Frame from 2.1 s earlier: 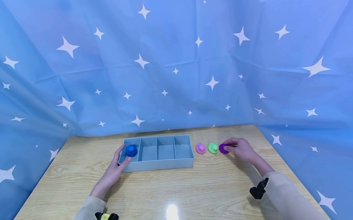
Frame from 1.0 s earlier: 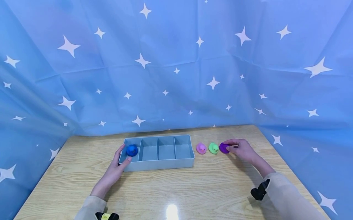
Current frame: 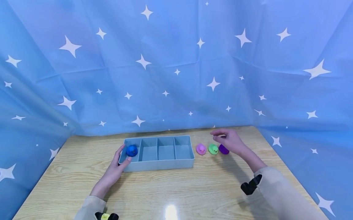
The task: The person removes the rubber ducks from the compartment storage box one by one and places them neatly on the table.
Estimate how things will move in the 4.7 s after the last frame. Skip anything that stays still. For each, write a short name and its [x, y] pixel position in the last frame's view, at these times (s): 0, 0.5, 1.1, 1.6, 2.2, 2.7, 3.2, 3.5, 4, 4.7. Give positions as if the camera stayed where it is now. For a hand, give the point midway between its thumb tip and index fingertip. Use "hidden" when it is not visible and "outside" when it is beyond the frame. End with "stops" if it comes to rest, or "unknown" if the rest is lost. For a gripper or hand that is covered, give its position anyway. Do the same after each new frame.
right hand: [216, 136] [196, 139] [172, 145] [156, 150] [151, 142] [144, 142] [136, 144] [135, 145] [133, 148] [133, 151]

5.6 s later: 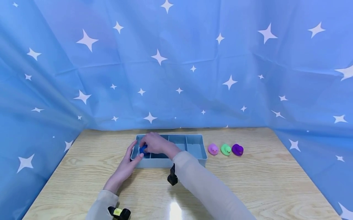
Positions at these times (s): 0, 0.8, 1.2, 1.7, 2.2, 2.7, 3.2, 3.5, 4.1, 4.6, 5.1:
blue rubber duck: [143, 149] [142, 149] [141, 149] [142, 141] [152, 142] [169, 139] [182, 139] [188, 140] [201, 136] [209, 135] [216, 136]
right hand: [145, 150] [143, 148] [143, 148] [145, 142] [155, 142] [173, 139] [186, 140] [192, 141] [205, 136] [214, 136] [221, 137]

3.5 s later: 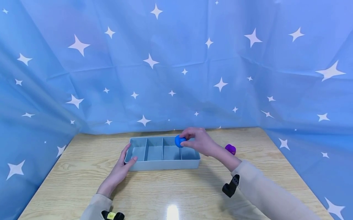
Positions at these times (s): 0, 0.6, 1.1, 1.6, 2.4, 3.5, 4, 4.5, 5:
blue rubber duck: [180, 141] [193, 136] [201, 136] [208, 137] [215, 139] [233, 141] [241, 143] [245, 147] [243, 149]
right hand: [184, 142] [197, 137] [206, 137] [213, 137] [220, 140] [239, 141] [246, 143] [250, 148] [249, 149]

